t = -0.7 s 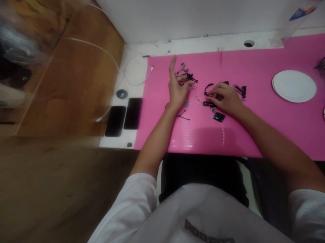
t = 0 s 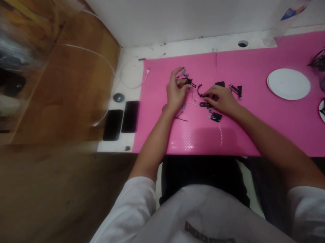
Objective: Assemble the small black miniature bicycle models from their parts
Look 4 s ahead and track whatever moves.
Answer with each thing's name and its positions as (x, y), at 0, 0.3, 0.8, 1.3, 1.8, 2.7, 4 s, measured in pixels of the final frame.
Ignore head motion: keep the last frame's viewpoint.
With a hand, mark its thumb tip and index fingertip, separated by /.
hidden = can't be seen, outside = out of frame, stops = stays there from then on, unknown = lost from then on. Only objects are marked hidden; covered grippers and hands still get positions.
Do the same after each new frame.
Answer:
black miniature bicycle frame: (186, 80) (186, 81) (176, 72) (166, 72) (172, 70) (180, 74) (185, 77)
miniature spoked bicycle wheel: (164, 109) (164, 109) (164, 109) (164, 109) (186, 108) (196, 104) (198, 103)
curved black miniature mudguard: (199, 90) (199, 91) (199, 91) (199, 91) (199, 91) (204, 84) (204, 84)
small silver bicycle part: (184, 107) (184, 107) (184, 107) (184, 105) (194, 100) (203, 92) (203, 95)
left hand: (193, 83)/(183, 68) (191, 83)/(185, 73) (181, 75)/(173, 69) (174, 72)/(165, 67) (182, 73)/(174, 65) (187, 75)/(179, 69) (191, 78)/(185, 71)
right hand: (204, 98)/(202, 97) (204, 95)/(203, 89) (210, 92)/(209, 92) (192, 123)/(185, 110) (190, 127)/(184, 113) (195, 112)/(192, 103) (197, 103)/(196, 102)

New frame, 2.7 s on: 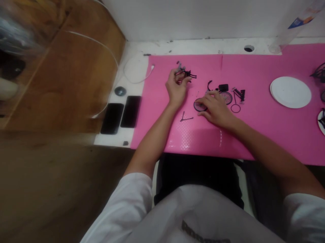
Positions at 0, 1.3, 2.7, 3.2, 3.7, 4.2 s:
black miniature bicycle frame: (185, 74) (190, 76) (199, 82) (201, 83) (201, 83) (203, 85)
miniature spoked bicycle wheel: (201, 105) (204, 103) (210, 90) (210, 90) stops
left hand: (192, 74)/(185, 69) (196, 79)/(190, 71) (204, 85)/(199, 76) (204, 86)/(200, 78) (206, 85)/(202, 77) (206, 88)/(201, 79)
right hand: (197, 112)/(194, 103) (200, 103)/(199, 102) (211, 91)/(214, 89) (211, 90)/(214, 88) (210, 91)/(213, 89) (207, 94)/(211, 89)

